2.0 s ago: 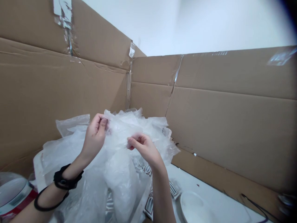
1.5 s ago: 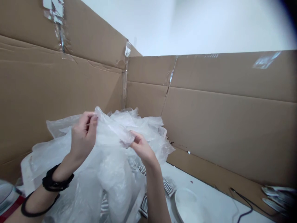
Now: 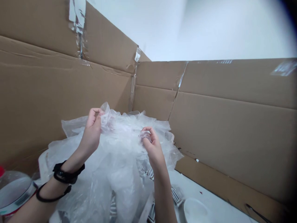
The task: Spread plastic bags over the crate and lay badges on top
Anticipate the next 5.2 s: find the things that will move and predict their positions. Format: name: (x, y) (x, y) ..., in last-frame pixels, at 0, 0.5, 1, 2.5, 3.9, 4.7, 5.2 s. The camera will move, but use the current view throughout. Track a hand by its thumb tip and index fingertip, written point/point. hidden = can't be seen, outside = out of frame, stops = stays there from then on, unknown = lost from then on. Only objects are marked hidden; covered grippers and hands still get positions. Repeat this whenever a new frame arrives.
clear plastic bag: (123, 127) (123, 128) (129, 126) (126, 140) (125, 153) (112, 149) (112, 122)
left hand: (107, 116)/(103, 117) (101, 114)/(110, 118) (111, 111)/(114, 115) (112, 114)/(116, 118) (118, 142)/(116, 153) (110, 126)/(109, 135) (112, 107)/(109, 110)
right hand: (142, 141)/(142, 134) (132, 134)/(134, 140) (155, 132)/(154, 135) (132, 159)/(128, 146) (133, 153)/(136, 159) (125, 164)/(128, 181) (145, 158)/(146, 177)

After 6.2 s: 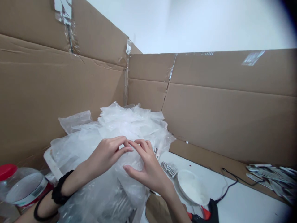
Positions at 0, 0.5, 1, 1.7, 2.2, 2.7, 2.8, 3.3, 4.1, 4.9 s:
bunch of crumpled clear plastic bags: (131, 177) (132, 174) (135, 171) (126, 178) (126, 178) (126, 178) (126, 178) (115, 182) (135, 194) (135, 194)
clear plastic bag: hidden (139, 148) (128, 129) (136, 129) (144, 126) (131, 102) (131, 110) (131, 110) hidden hidden
clear plastic bag: hidden hidden hidden hidden hidden hidden hidden (110, 137) (128, 129) (134, 121)
left hand: (130, 144)/(125, 150) (143, 137)/(139, 144) (110, 102)/(113, 112) (130, 124)/(124, 129) (123, 137)/(128, 128) (123, 160)/(127, 157) (121, 163)/(124, 160) (109, 122)/(116, 125) (119, 110)/(125, 112) (96, 120)/(97, 128)
right hand: (127, 164)/(126, 143) (131, 151)/(129, 144) (132, 155)/(131, 147) (152, 116)/(143, 123) (161, 111)/(154, 117) (124, 108)/(126, 98) (120, 110)/(123, 102) (113, 148)/(117, 138) (132, 130)/(141, 137) (152, 119)/(146, 115)

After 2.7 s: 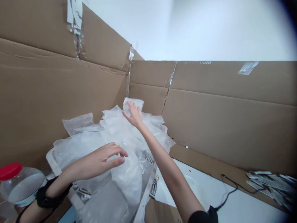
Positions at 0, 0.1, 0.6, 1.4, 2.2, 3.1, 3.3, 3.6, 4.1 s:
bunch of crumpled clear plastic bags: (129, 180) (129, 180) (119, 182) (137, 193) (137, 193) (137, 193) (137, 193) (145, 182) (180, 201)
clear plastic bag: (133, 107) (133, 113) (133, 113) hidden hidden hidden hidden hidden hidden
clear plastic bag: hidden hidden (114, 139) (131, 132) (136, 124) (105, 161) (95, 171) (95, 182) (95, 182)
left hand: (125, 162)/(128, 160) (123, 165)/(126, 162) (113, 125)/(119, 127) (122, 114)/(128, 116) (102, 123)/(102, 130) (95, 167)/(101, 160) (81, 162)/(89, 153) (145, 199)/(139, 165) (156, 204)/(159, 172)
right hand: (125, 111)/(128, 102) (122, 113)/(125, 105) (116, 150)/(119, 140) (135, 133)/(143, 140) (154, 123)/(147, 119) (101, 181)/(101, 161) (94, 196)/(100, 168) (158, 164)/(150, 159) (210, 174)/(198, 170)

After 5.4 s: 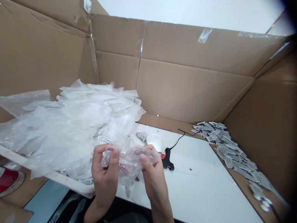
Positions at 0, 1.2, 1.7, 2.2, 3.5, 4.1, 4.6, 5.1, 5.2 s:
bunch of crumpled clear plastic bags: (128, 162) (136, 169) (134, 166) (141, 168) (115, 167) stops
clear plastic bag: hidden hidden hidden hidden (89, 145) (94, 147) (94, 154) (132, 130) (156, 120)
right hand: (145, 155)/(142, 152) (73, 173)/(83, 141) (148, 171)/(144, 166) (145, 170)/(142, 169) (118, 129)/(116, 133) (112, 131)/(121, 119) (110, 142)/(105, 148) (137, 130)/(135, 124) (143, 128)/(151, 114)

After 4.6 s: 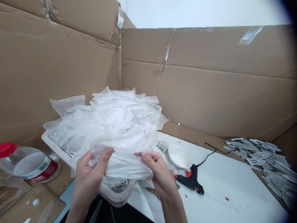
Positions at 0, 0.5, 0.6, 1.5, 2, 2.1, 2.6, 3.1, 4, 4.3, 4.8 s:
clear plastic bag: (126, 161) (163, 141) (196, 135) hidden hidden hidden hidden hidden hidden hidden hidden
clear plastic bag: hidden hidden (86, 161) (145, 144) (135, 153) (133, 153) (133, 154) (136, 155) (133, 155) (139, 150) (149, 129)
right hand: (141, 151)/(134, 155) (171, 143)/(165, 135) (179, 142)/(187, 126) (160, 132)/(155, 133) (152, 138)/(148, 146) (154, 139)/(143, 140) (149, 148)/(139, 146) (155, 145)/(141, 152) (152, 150)/(154, 170) (147, 147)/(144, 150) (167, 122)/(158, 118)

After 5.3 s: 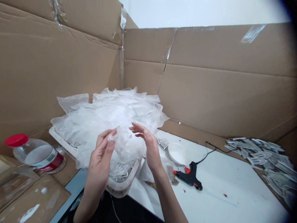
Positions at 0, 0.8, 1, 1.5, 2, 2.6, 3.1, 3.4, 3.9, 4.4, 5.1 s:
bunch of crumpled clear plastic bags: (148, 173) (148, 173) (148, 173) (148, 173) (148, 173) (163, 169) (169, 167) (172, 159) (147, 160) (131, 160) (130, 155)
clear plastic bag: (124, 142) (126, 153) (125, 154) (140, 149) (127, 139) (127, 137) (127, 137) (127, 137) hidden hidden hidden
left hand: (112, 139)/(115, 131) (116, 133)/(122, 140) (109, 132)/(115, 133) (141, 153)/(132, 136) (93, 156)/(95, 158) (160, 188)/(160, 163) (148, 173)/(152, 157) (178, 178)/(154, 142) (138, 158)/(132, 153) (114, 134)/(109, 124) (104, 127)/(104, 132)
right hand: (142, 129)/(131, 124) (134, 153)/(126, 155) (135, 150)/(127, 154) (152, 136)/(139, 137) (130, 144)/(128, 123) (177, 171)/(168, 168) (187, 163)/(185, 165) (191, 158)/(188, 161) (150, 149)/(150, 140) (139, 141)/(131, 134) (138, 144)/(136, 141)

